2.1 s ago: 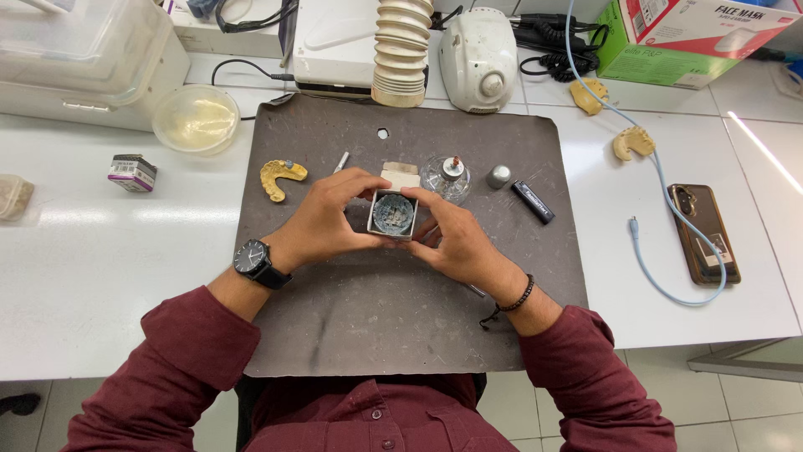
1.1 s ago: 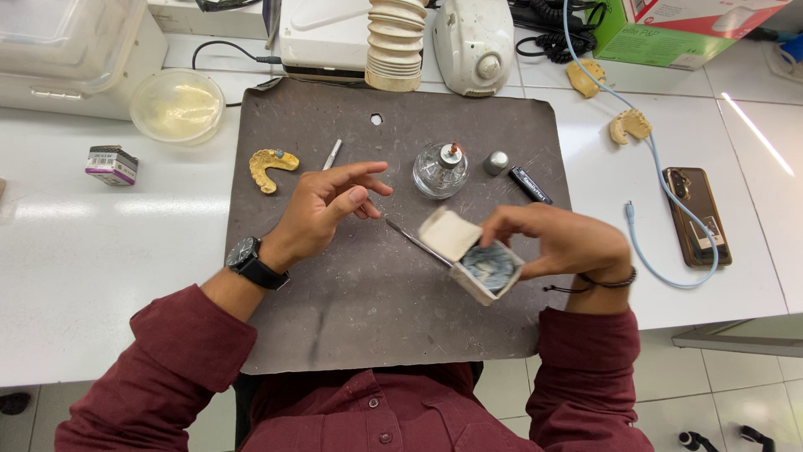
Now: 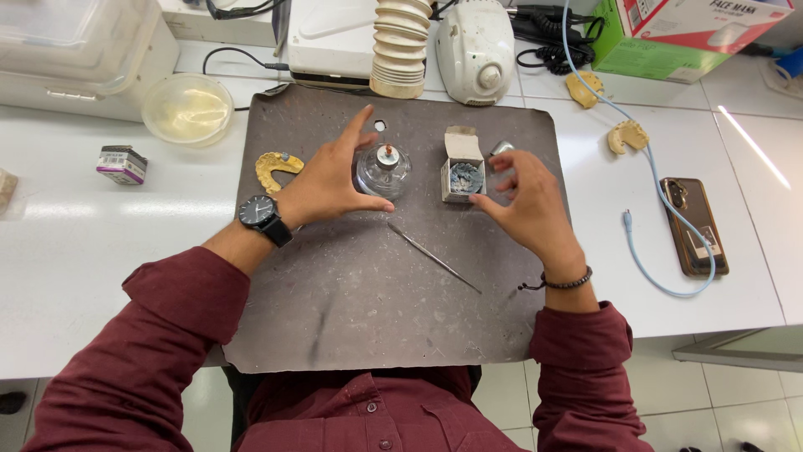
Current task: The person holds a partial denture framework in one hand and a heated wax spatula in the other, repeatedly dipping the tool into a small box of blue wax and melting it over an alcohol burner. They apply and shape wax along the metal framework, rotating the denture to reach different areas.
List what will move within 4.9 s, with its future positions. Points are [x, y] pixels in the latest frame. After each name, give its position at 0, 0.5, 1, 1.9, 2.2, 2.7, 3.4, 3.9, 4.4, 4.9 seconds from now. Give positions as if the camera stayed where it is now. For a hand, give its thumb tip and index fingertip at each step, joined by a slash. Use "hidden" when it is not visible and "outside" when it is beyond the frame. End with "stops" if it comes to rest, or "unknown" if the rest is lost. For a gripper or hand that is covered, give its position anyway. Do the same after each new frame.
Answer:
glass alcohol burner: [383, 171] [386, 170] [386, 170] [394, 186] [404, 199] stops
metal wax spatula: [434, 257] [403, 248] [555, 170] [492, 181] [493, 174] [523, 170] [487, 196] stops
yellow dental model with blue wax spot: [276, 166] [276, 166] [274, 171] [371, 196] [380, 218] [337, 171] [353, 202] [357, 207] [362, 215] [363, 215]
small metal burner cap: [502, 149] [510, 130] stops
left hand: [405, 211]/[379, 92] [282, 160]/[277, 140] [281, 166]/[277, 134] [375, 193]/[377, 188] [376, 219]/[380, 211] [338, 177]/[346, 151] [353, 203]/[361, 188] [357, 209]/[365, 195] [366, 224]/[376, 202] [366, 225]/[377, 204]
right hand: [471, 203]/[488, 170] [417, 263]/[396, 235] [571, 140]/[539, 163] [468, 177]/[476, 166] [474, 169]/[477, 158] [576, 156]/[495, 149] [475, 193]/[477, 189] stops

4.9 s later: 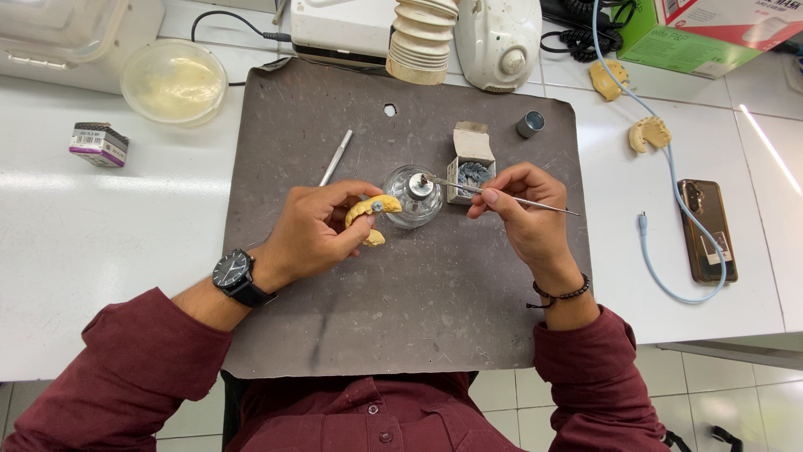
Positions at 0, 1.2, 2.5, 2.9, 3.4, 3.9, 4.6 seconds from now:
metal wax spatula: [504, 197] [503, 196] [531, 197] [531, 196] [530, 198] [500, 203] [525, 200]
right hand: [490, 190]/[492, 188] [489, 190]/[492, 188] [492, 183]/[506, 188] [498, 180]/[508, 187] [496, 188]/[501, 180] [469, 196]/[472, 187] [485, 184]/[492, 181]

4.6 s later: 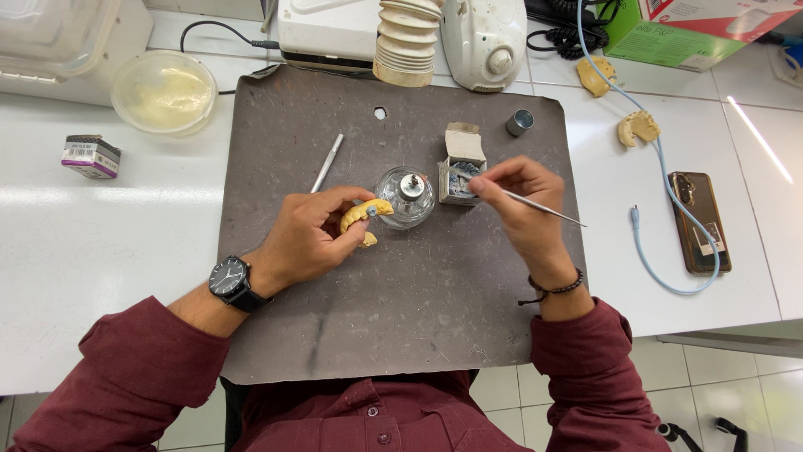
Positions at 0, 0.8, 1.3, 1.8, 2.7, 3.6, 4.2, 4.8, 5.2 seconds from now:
metal wax spatula: [518, 197] [523, 194] [529, 190] [490, 210] [486, 255] [483, 277] [481, 278] [483, 275] [484, 246]
yellow dental model with blue wax spot: [364, 215] [365, 216] [364, 215] [366, 216] [382, 239] [381, 243] [381, 244] [382, 242] [376, 237]
left hand: [366, 223]/[374, 198] [367, 223]/[375, 198] [368, 222]/[375, 197] [368, 224]/[373, 198] [382, 250]/[392, 224] [391, 261]/[392, 223] [389, 260]/[391, 223] [388, 258]/[391, 222] [374, 241]/[386, 219]
right hand: [478, 183]/[484, 180] [493, 180]/[501, 188] [497, 174]/[507, 181] [457, 198]/[467, 197] [438, 246]/[451, 243] [426, 259]/[439, 258] [423, 256]/[434, 257] [430, 254]/[445, 253] [451, 215]/[454, 208]

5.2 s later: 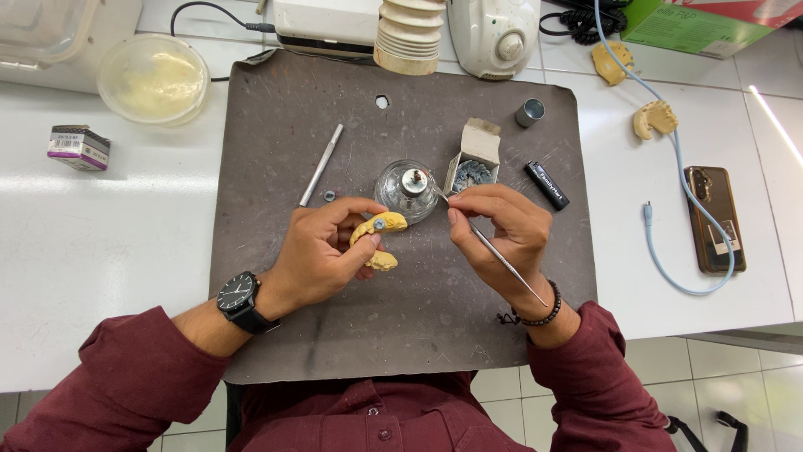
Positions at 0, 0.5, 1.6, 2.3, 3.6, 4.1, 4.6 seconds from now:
metal wax spatula: [488, 244] [479, 240] [546, 199] [539, 201] [657, 323] [471, 257] [457, 259]
yellow dental model with blue wax spot: [376, 232] [377, 232] [376, 229] [377, 228] [380, 228] [375, 221] [373, 215]
right hand: [455, 210]/[458, 204] [440, 210]/[458, 208] [502, 187]/[510, 185] [501, 189]/[512, 191] [556, 287]/[580, 285] [413, 234]/[426, 235] [405, 229]/[413, 230]

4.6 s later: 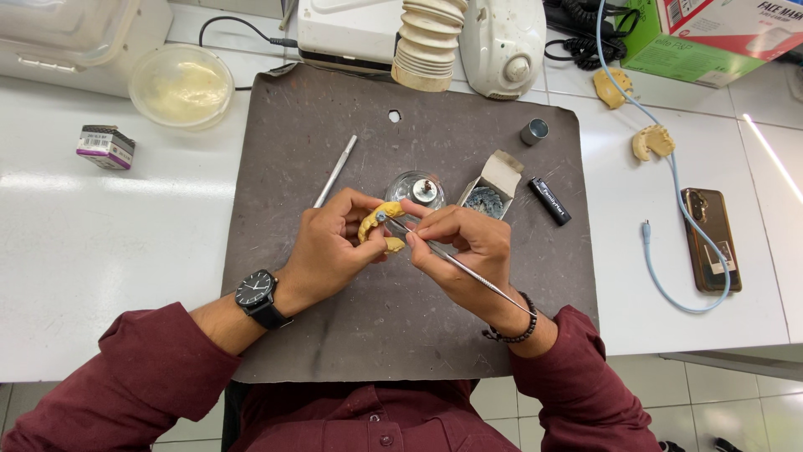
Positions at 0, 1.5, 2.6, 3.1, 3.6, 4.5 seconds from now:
metal wax spatula: [462, 267] [464, 269] [482, 246] [507, 237] [557, 221] [558, 206]
right hand: [411, 236]/[420, 238] [412, 239]/[422, 243] [451, 217]/[456, 213] [470, 208]/[474, 195] [517, 215]/[526, 213] [517, 203]/[525, 199]

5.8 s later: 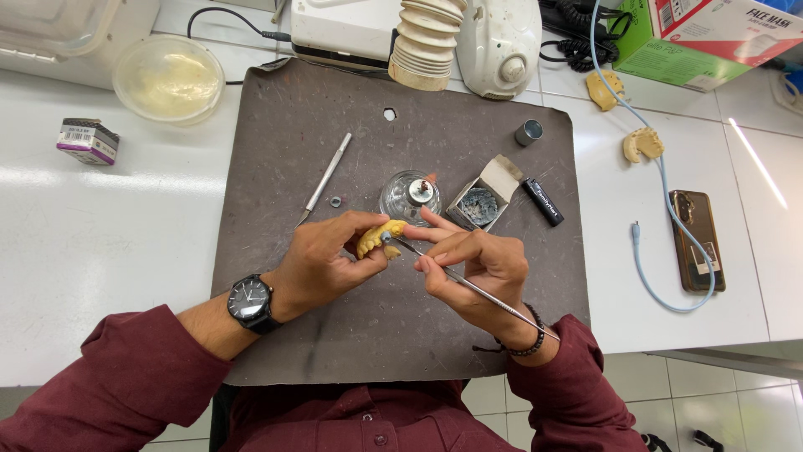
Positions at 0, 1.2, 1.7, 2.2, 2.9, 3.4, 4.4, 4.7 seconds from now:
metal wax spatula: [476, 289] [470, 288] [472, 291] [482, 253] [475, 251] [473, 250] [545, 235] [553, 222]
yellow dental model with blue wax spot: [380, 236] [378, 237] [378, 237] [366, 239] [365, 226] [389, 230] [362, 207] [364, 210]
left hand: [389, 258]/[386, 216] [388, 256]/[384, 216] [387, 254]/[384, 216] [370, 240]/[382, 225] [370, 227]/[380, 212] [380, 237]/[396, 212] [369, 214]/[372, 184] [370, 219]/[372, 189]
right hand: [423, 258]/[439, 262] [415, 259]/[432, 261] [416, 261]/[432, 266] [443, 221]/[456, 216] [443, 212]/[453, 208] [441, 214]/[451, 210] [493, 208]/[505, 200] [508, 215]/[518, 214]

